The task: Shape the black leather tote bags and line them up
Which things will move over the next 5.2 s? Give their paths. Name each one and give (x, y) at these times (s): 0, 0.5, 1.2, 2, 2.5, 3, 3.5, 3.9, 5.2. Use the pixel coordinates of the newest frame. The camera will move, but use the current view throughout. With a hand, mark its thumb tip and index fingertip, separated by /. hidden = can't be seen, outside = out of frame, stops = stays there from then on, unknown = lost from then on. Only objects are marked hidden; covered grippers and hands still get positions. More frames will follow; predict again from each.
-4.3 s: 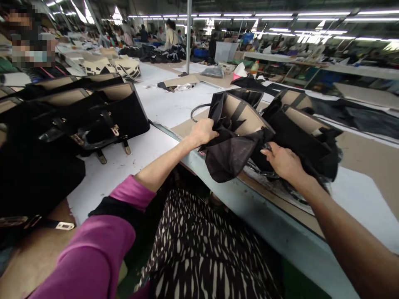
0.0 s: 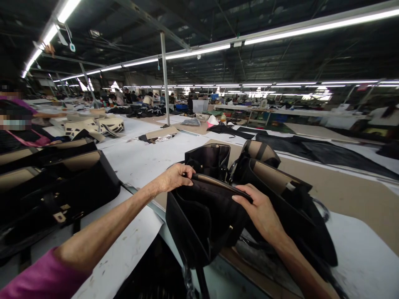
black leather tote bag with loose lining: (206, 220) (205, 218) (204, 214) (203, 214) (201, 214) (198, 217) (193, 221) (191, 222) (199, 218)
left hand: (192, 184)/(188, 182) (189, 184)/(197, 172) (192, 186)/(202, 180) (192, 182)/(199, 180) stops
right hand: (237, 196)/(234, 192) (237, 193)/(234, 193) (237, 192)/(233, 193) (233, 193)/(231, 194) (232, 192)/(227, 193) (222, 189)/(220, 186) (199, 182)/(196, 178) (196, 179)/(193, 177) (222, 187)/(220, 187)

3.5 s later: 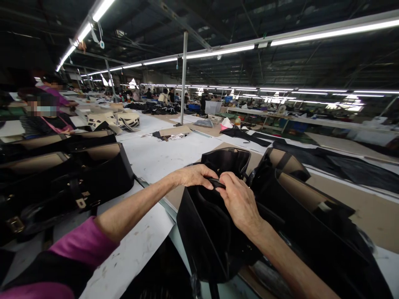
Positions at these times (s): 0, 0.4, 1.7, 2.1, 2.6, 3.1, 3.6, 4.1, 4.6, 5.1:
black leather tote bag with loose lining: (215, 231) (213, 231) (222, 228) (221, 229) (220, 229) (226, 228) (218, 232) (208, 234) (216, 230) (233, 252)
left hand: (213, 191)/(221, 186) (211, 193)/(219, 187) (217, 183)/(221, 185) (216, 183)/(219, 185) (216, 183)/(219, 185) (216, 184)/(218, 186) (217, 184)/(217, 180) (195, 165)/(199, 162) (168, 193)/(170, 187) (191, 257)/(193, 223)
right hand: (222, 188)/(219, 183) (219, 185)/(216, 182) (247, 197)/(244, 197) (231, 188)/(231, 194) (224, 183)/(227, 190) (271, 210)/(274, 223) (233, 193)/(233, 188) (203, 182)/(201, 169) (202, 180)/(202, 183) (235, 192)/(240, 197)

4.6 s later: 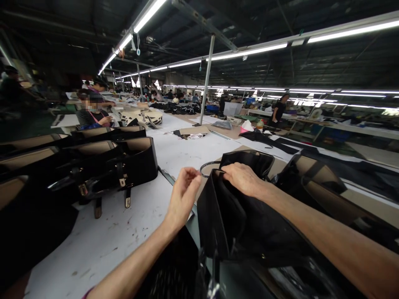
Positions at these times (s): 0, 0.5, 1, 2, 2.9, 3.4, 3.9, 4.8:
black leather tote bag with loose lining: (237, 220) (254, 238) (243, 236) (237, 240) (240, 238) (243, 243) (242, 239) (251, 239)
left hand: (200, 179)/(200, 175) (217, 233)/(218, 208) (209, 217)/(213, 208) (213, 214)/(214, 205) (214, 207)/(218, 203) (218, 210)/(221, 207) (240, 201)/(240, 200) (249, 201)/(246, 202)
right hand: (226, 175)/(225, 178) (258, 189)/(262, 194) (278, 203)/(264, 192) (239, 202)/(253, 214) (243, 193)/(234, 191) (244, 194)/(244, 202) (265, 201)/(262, 176) (282, 206)/(275, 201)

